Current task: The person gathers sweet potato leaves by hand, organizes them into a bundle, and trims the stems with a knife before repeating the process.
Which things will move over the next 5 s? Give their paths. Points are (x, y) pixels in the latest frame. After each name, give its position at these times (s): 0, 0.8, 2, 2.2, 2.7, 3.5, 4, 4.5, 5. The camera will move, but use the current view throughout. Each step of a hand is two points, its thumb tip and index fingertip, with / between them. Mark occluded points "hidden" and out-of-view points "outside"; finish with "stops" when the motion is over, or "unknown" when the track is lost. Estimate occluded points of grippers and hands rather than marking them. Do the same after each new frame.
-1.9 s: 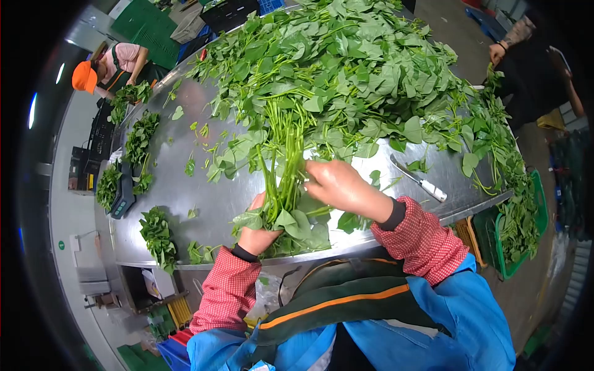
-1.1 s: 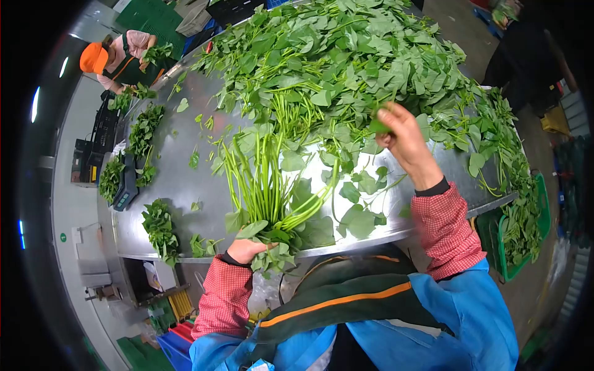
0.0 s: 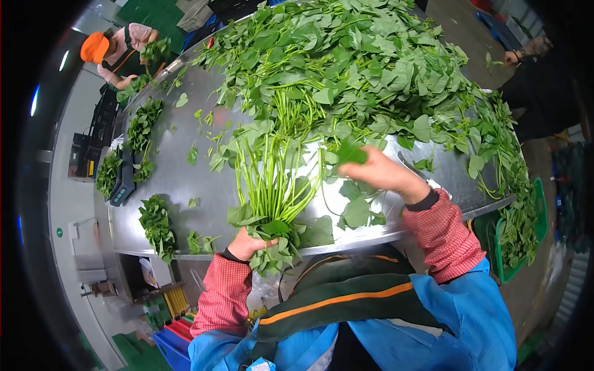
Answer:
large bundle of sweet potato leaves: (269, 202) (327, 188) (288, 185) (292, 190) (287, 191) (281, 195) (277, 190) (283, 194) (282, 195)
left hand: (276, 242)/(277, 225) (321, 231)/(310, 187) (250, 205)/(284, 205) (261, 209)/(287, 210) (269, 219)/(285, 213) (278, 234)/(288, 218) (290, 232)/(294, 225) (288, 221)/(299, 216) (297, 224)/(302, 218)
right hand: (346, 162)/(346, 165) (312, 156)/(310, 136) (271, 230)/(261, 224) (282, 231)/(279, 215) (299, 212)/(299, 214) (292, 219)/(295, 224) (298, 213)/(306, 216) (300, 204)/(310, 208) (297, 190)/(303, 190)

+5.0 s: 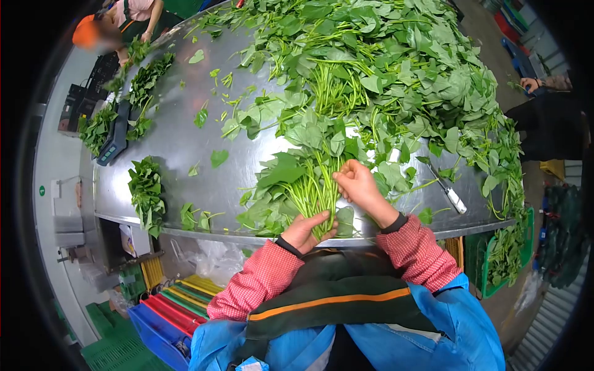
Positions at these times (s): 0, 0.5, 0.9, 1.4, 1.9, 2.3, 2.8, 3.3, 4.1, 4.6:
large bundle of sweet potato leaves: (308, 178) (310, 167) (267, 150) (201, 144) (158, 106) (171, 116) (165, 113) stops
left hand: (326, 213)/(330, 207) (324, 202)/(329, 199) (208, 163)/(213, 137) (156, 160)/(155, 143) (127, 125)/(127, 113) (151, 147)/(149, 123) (187, 151)/(188, 140) (259, 166)/(261, 158) (254, 157)/(254, 150) (257, 156)/(258, 148)
right hand: (332, 176)/(337, 177) (360, 217)/(358, 218) (384, 168)/(385, 177) (291, 146)/(290, 147) (227, 151)/(226, 149) (224, 167)/(231, 159) (323, 56)/(325, 51) (308, 38)/(306, 33) (319, 24)/outside (331, 8)/outside

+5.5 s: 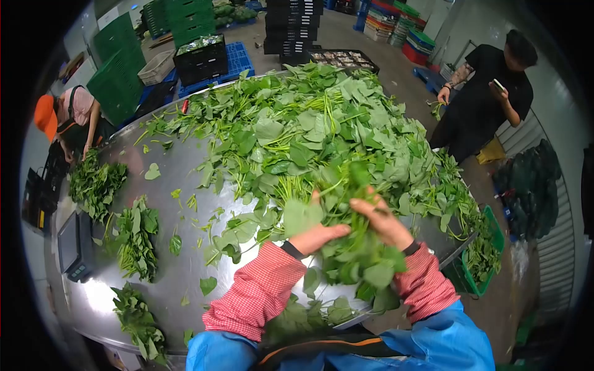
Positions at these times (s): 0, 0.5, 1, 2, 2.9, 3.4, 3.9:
loose handful of sweet potato vines: (348, 227) (295, 254) (278, 238) (300, 285) (256, 251) stops
left hand: (350, 230)/(323, 189) (297, 237)/(294, 222) (270, 216)/(280, 205) (321, 277)/(318, 267) (298, 285)/(311, 262) (238, 310)/(231, 311) (264, 312)/(266, 308)
right hand: (353, 203)/(350, 185) (324, 185)/(326, 170) (314, 193)/(320, 190) (385, 270)/(381, 262) (380, 257)/(382, 256) (331, 281)/(335, 275) (295, 272)/(298, 278)

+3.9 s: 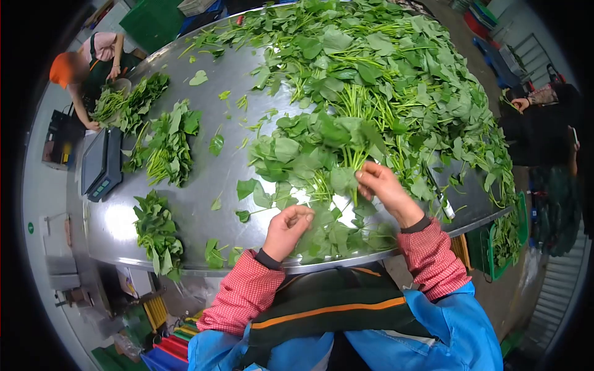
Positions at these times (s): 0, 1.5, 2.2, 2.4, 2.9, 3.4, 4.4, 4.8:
loose handful of sweet potato vines: (306, 156) (306, 156) (306, 156) (306, 156) (324, 158) (321, 153) (295, 156) (295, 156)
small bundle of sweet potato shoots: (355, 153) (236, 182) (269, 198) (225, 216) (229, 215) (244, 203) (232, 201) (203, 201)
left hand: (311, 217)/(313, 213) (265, 196)/(276, 197) (272, 227)/(272, 216) (263, 217)/(271, 210) (264, 215)/(271, 212) (278, 203)/(289, 210) (253, 210)/(254, 214) (225, 213)/(232, 213)
right hand: (356, 174)/(357, 183) (310, 260)/(319, 256) (294, 234)/(301, 231) (309, 208)/(318, 199) (374, 174)/(370, 173) (329, 195)/(338, 193) (308, 208)/(317, 204) (313, 189)/(319, 197)

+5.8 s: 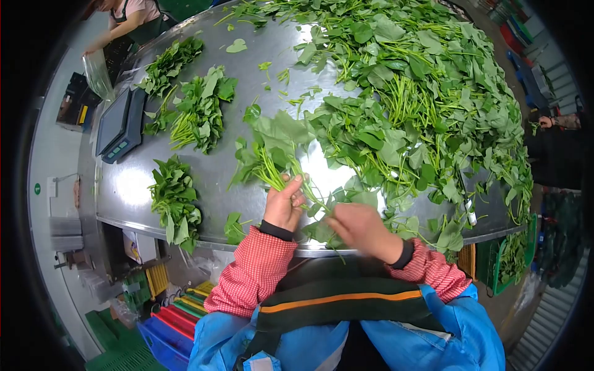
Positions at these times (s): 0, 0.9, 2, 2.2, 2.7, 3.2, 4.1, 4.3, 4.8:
small bundle of sweet potato shoots: (269, 158) (227, 147) (280, 180) (256, 170) (266, 184) (281, 177) (247, 155) (276, 162) (268, 157)
left hand: (294, 175)/(288, 176) (266, 170)/(257, 171) (289, 194)/(297, 200) (273, 184)/(279, 191) (280, 204)/(285, 210) (293, 192)/(294, 204) (276, 172)/(280, 175) (295, 185)/(298, 189) (290, 179)/(292, 187)
right hand: (330, 226)/(339, 225) (326, 214)/(331, 220) (364, 167)/(366, 169) (349, 192)/(353, 193) (386, 159)/(397, 140) (378, 159)/(384, 159) (344, 207)/(348, 200) (373, 165)/(376, 160) (363, 166)/(363, 170)

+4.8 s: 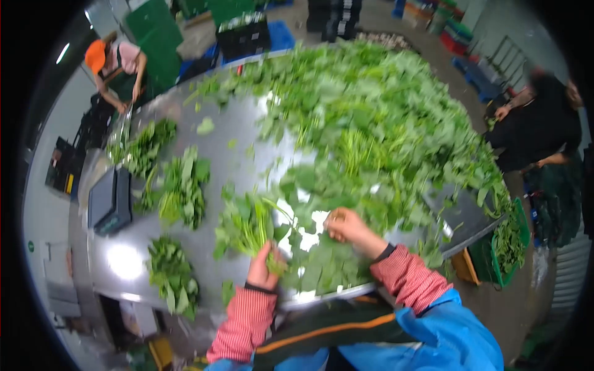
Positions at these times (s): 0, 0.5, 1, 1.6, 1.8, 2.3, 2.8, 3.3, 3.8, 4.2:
small bundle of sweet potato shoots: (247, 227) (223, 231) (204, 228) (225, 238) (249, 237) (254, 233) (255, 238) (250, 234) (253, 232) (255, 221)
left hand: (268, 243)/(272, 249) (249, 240)/(252, 246) (233, 242)/(234, 241) (244, 246)/(251, 245) (264, 247)/(268, 245) (287, 253)/(285, 247) (281, 254)/(279, 249) (271, 248)/(271, 244) (273, 246)/(275, 243) (287, 240)/(286, 236)
right hand: (327, 219)/(329, 222) (321, 225)/(327, 217) (285, 226)/(285, 223) (334, 221)/(336, 220) (342, 214)/(344, 215) (293, 262)/(302, 258) (290, 260)/(295, 259) (342, 225)/(348, 214) (350, 213)/(351, 211) (328, 229)/(333, 229)

